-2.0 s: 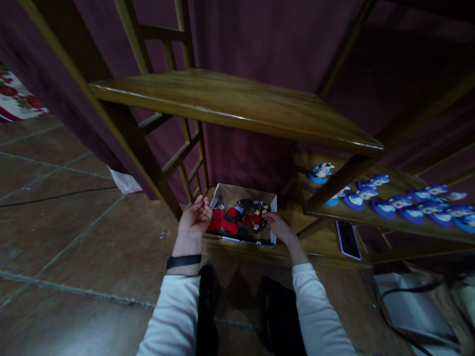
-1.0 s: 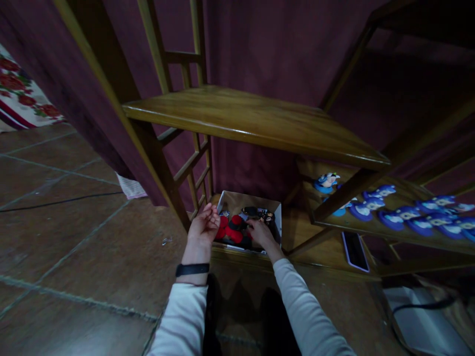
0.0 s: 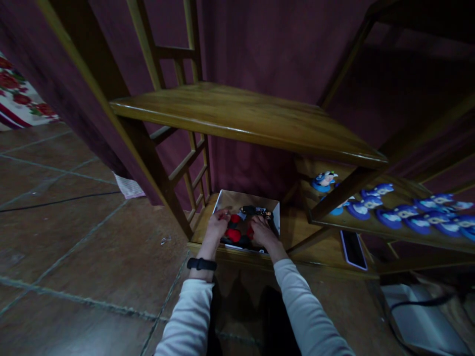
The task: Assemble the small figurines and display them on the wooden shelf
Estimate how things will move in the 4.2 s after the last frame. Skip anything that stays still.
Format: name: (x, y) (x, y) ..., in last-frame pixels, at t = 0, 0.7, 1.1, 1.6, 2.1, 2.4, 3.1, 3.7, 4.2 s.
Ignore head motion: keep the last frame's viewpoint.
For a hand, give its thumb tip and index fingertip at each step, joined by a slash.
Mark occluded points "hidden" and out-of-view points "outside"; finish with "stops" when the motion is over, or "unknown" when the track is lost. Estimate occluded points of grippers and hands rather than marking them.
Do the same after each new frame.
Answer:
red round figurine base: (235, 220) (228, 219) (218, 216) (220, 213) (228, 215) (247, 219) (250, 221) stops
small white and black figurine: hidden hidden hidden hidden (252, 210) (260, 217) (258, 216) stops
left hand: (230, 218)/(228, 212) (228, 217)/(226, 208) (220, 219)/(213, 209) (220, 217)/(217, 206) (225, 216)/(225, 210) (244, 219)/(244, 216) (249, 216)/(247, 219) (252, 220)/(250, 221) (250, 221)/(248, 222)
right hand: (254, 235)/(248, 229) (247, 212)/(242, 209) (250, 212)/(245, 207) (253, 213)/(248, 211) (250, 214)/(250, 207) (260, 223)/(260, 213) (256, 222)/(256, 212) (257, 222)/(257, 213) (257, 224)/(253, 216)

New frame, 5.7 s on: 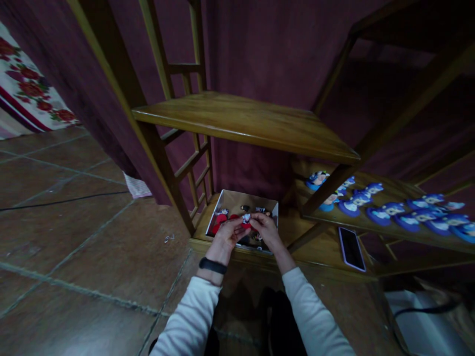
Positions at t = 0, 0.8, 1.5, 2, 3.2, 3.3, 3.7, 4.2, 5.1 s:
red round figurine base: (246, 224) (248, 224) (251, 239) (271, 306) (271, 313) (271, 311) (270, 317) (273, 312) (272, 307)
small white and black figurine: (246, 218) (249, 216) (251, 229) (272, 290) (271, 297) (271, 296) (272, 301) (274, 301) (277, 321)
left hand: (245, 220)/(244, 219) (246, 218)/(245, 217) (247, 232)/(246, 228) (278, 322)/(271, 289) (278, 327)/(268, 297) (279, 327)/(268, 297) (278, 327)/(268, 300) (274, 321)/(267, 295) (274, 324)/(272, 306)
right hand: (250, 221)/(248, 218) (253, 219)/(253, 216) (260, 237)/(256, 231) (284, 308)/(277, 293) (281, 313)/(276, 295) (281, 313)/(275, 295) (280, 320)/(273, 301) (278, 316)/(276, 294) (285, 313)/(277, 296)

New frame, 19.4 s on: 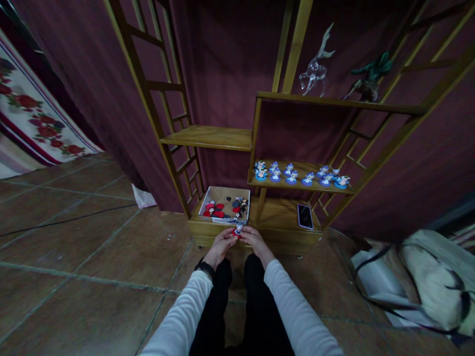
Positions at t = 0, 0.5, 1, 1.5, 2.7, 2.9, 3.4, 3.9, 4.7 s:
red round figurine base: (236, 234) (237, 234) (242, 235) (282, 200) (301, 172) stops
small white and black figurine: (239, 228) (241, 230) (244, 231) (286, 193) (302, 167) stops
right hand: (240, 232)/(238, 228) (238, 234)/(238, 227) (241, 236)/(240, 229) (285, 198)/(283, 192) (302, 170)/(299, 166) (302, 170)/(298, 166) (307, 169)/(302, 165) (310, 165)/(303, 160) (325, 170)/(318, 168)

